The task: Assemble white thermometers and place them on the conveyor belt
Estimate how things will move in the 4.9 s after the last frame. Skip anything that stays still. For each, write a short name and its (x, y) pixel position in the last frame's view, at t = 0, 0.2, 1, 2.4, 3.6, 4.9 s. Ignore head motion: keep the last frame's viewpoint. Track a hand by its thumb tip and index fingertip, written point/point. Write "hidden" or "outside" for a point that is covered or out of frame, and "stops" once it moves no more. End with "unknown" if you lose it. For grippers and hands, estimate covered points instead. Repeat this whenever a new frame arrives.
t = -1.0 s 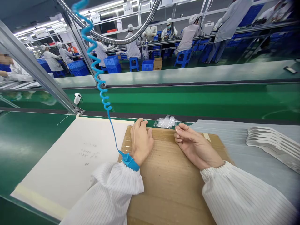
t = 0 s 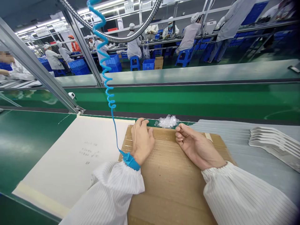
left hand: (149, 129)/(150, 122) (149, 129)/(150, 122) (149, 129)/(150, 122) (149, 129)/(149, 122) (149, 129)/(150, 122) (210, 166)/(214, 141)
right hand: (180, 123)/(181, 126) (180, 123)/(181, 126) (176, 128)/(180, 125) (176, 134)/(180, 125) (175, 134)/(181, 125) (210, 116)/(180, 113)

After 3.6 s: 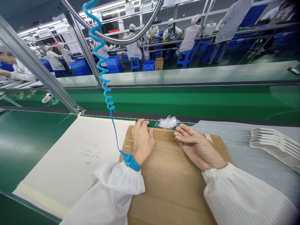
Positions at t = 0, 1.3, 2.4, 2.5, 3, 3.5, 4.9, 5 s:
left hand: (149, 130)/(150, 123) (210, 167)/(214, 142) (211, 169)/(212, 145) (211, 167)/(212, 145) (200, 155)/(199, 132) (155, 126)/(154, 124) (152, 131)/(159, 130) (152, 132)/(159, 130)
right hand: (175, 135)/(181, 126) (210, 117)/(180, 114) (216, 122)/(181, 115) (217, 121)/(181, 115) (220, 120)/(183, 114) (187, 123)/(180, 123) (178, 138)/(180, 126) (178, 138)/(180, 126)

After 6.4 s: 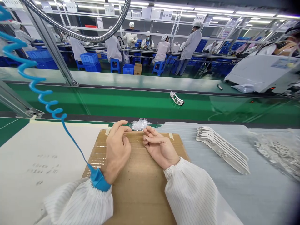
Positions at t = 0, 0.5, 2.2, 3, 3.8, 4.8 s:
white thermometer body with green circuit board: (177, 99) (177, 99) hidden (140, 102) (136, 131) (113, 121)
left hand: (121, 137)/(131, 132) (124, 133)/(132, 133) (127, 135)/(134, 132) (128, 133)/(133, 133) (139, 136)/(143, 139) (119, 123)/(122, 123)

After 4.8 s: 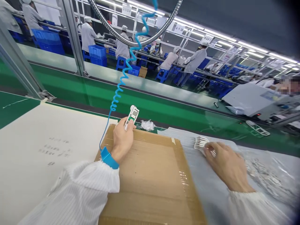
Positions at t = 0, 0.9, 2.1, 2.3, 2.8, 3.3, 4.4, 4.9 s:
white thermometer body with green circuit board: (131, 117) (141, 122) (178, 143) (172, 133) (164, 133) (172, 133) hidden (120, 98)
white thermometer cover shell: (206, 148) (152, 126) (178, 145) (172, 134) (164, 134) (172, 134) hidden (120, 97)
left hand: (131, 120)/(132, 120) (147, 127)/(141, 131) (167, 156)/(162, 141) (156, 142)/(152, 133) (160, 139)/(155, 129) (154, 141)/(151, 138) unknown
right hand: (203, 146)/(203, 148) (152, 127)/(152, 121) (177, 124)/(169, 136) (171, 123)/(161, 129) (154, 130)/(148, 130) (167, 127)/(165, 127) (162, 126)/(159, 125) (167, 126)/(165, 126)

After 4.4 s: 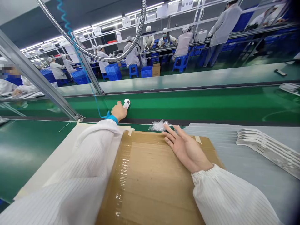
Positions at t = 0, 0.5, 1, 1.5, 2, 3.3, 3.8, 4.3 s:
right hand: (174, 125)/(173, 124) (181, 124)/(179, 124) (169, 137)/(175, 124) (168, 137)/(173, 124) (169, 135)/(173, 126) (167, 137)/(168, 131) stops

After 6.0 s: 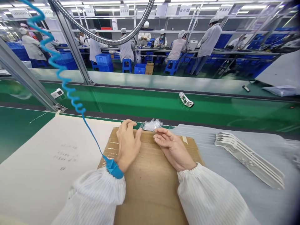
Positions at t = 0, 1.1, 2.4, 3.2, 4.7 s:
white thermometer body with green circuit board: (186, 100) (161, 110) (127, 121) (144, 125) (168, 141)
white thermometer cover shell: hidden hidden hidden (187, 131) (167, 143)
left hand: (138, 129)/(137, 126) (146, 130)/(139, 118) (133, 124)/(133, 128) (153, 131)/(149, 131) (164, 150)/(160, 141)
right hand: (154, 139)/(157, 131) (172, 98)/(168, 100) (167, 127)/(170, 126) (185, 128)/(187, 131) (177, 122)/(171, 132)

